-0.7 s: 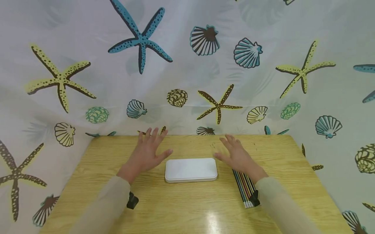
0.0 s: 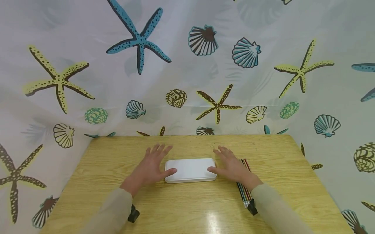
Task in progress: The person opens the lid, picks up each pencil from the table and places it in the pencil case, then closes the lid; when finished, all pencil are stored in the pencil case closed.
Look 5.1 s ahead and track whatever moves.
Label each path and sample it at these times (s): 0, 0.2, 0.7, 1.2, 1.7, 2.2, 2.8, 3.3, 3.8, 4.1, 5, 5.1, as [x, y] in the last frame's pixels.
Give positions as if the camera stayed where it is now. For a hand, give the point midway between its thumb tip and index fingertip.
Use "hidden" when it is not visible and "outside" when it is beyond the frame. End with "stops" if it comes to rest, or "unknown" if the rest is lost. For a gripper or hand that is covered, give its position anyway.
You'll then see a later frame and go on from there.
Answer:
left hand: [166, 154] [166, 158] [166, 163] stops
right hand: [199, 155] [197, 158] [195, 164] [195, 163] [195, 164] [190, 164] [184, 165] stops

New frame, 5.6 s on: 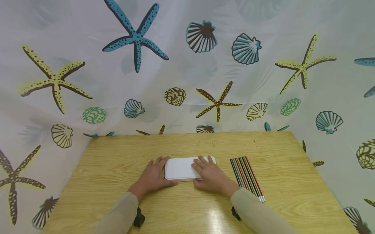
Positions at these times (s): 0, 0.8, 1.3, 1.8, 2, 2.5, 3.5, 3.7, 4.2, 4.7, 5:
right hand: [183, 166] [182, 166] [182, 166] [179, 165] [180, 165] [180, 167] [180, 167] [180, 167] [185, 159] [187, 150] [187, 145]

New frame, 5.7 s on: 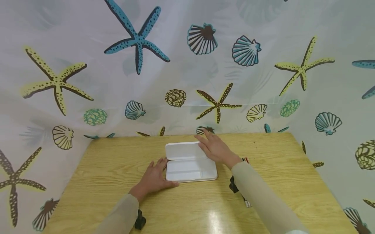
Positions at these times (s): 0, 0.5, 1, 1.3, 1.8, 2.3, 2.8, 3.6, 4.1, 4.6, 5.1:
red pencil: [247, 160] [247, 160] [247, 160] [247, 160] [247, 160] [247, 160] [247, 160] [247, 160] [247, 160] [257, 181] [259, 181]
right hand: [187, 137] [186, 135] [186, 135] [186, 134] [203, 134] [224, 141] [238, 153] [238, 163] stops

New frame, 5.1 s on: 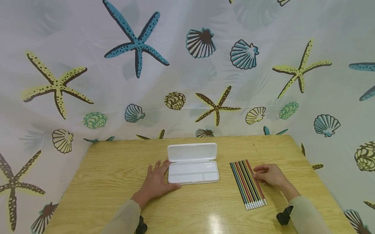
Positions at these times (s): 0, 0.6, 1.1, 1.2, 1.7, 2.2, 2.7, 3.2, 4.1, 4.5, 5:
red pencil: [256, 181] [258, 181] [260, 178] [260, 177] [256, 170] [240, 165] [226, 164] [212, 163] [197, 165] [193, 168] [193, 168]
right hand: [237, 167] [238, 168] [239, 167] [239, 166] [234, 159] [220, 158] [207, 158] [195, 158] [182, 161] [178, 164] [178, 164]

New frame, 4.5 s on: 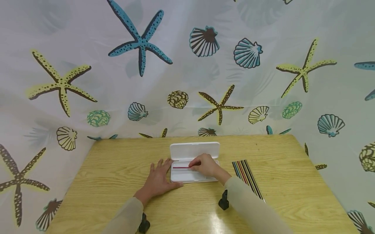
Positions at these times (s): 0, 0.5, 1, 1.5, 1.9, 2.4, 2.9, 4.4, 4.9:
right hand: [180, 163] [180, 162] [182, 160] [200, 153] [219, 154] [234, 160] [237, 166] stops

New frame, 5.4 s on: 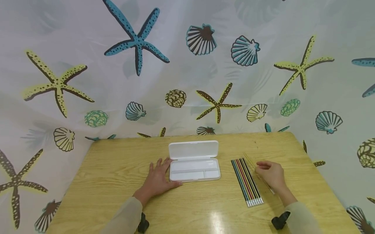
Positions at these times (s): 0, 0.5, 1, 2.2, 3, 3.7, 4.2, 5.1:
yellow pencil: [258, 173] [253, 170] [240, 165] [207, 162] [198, 164] [195, 166] stops
right hand: [240, 162] [232, 159] [219, 157] [190, 157] [182, 160] [179, 161] [179, 160] [200, 153]

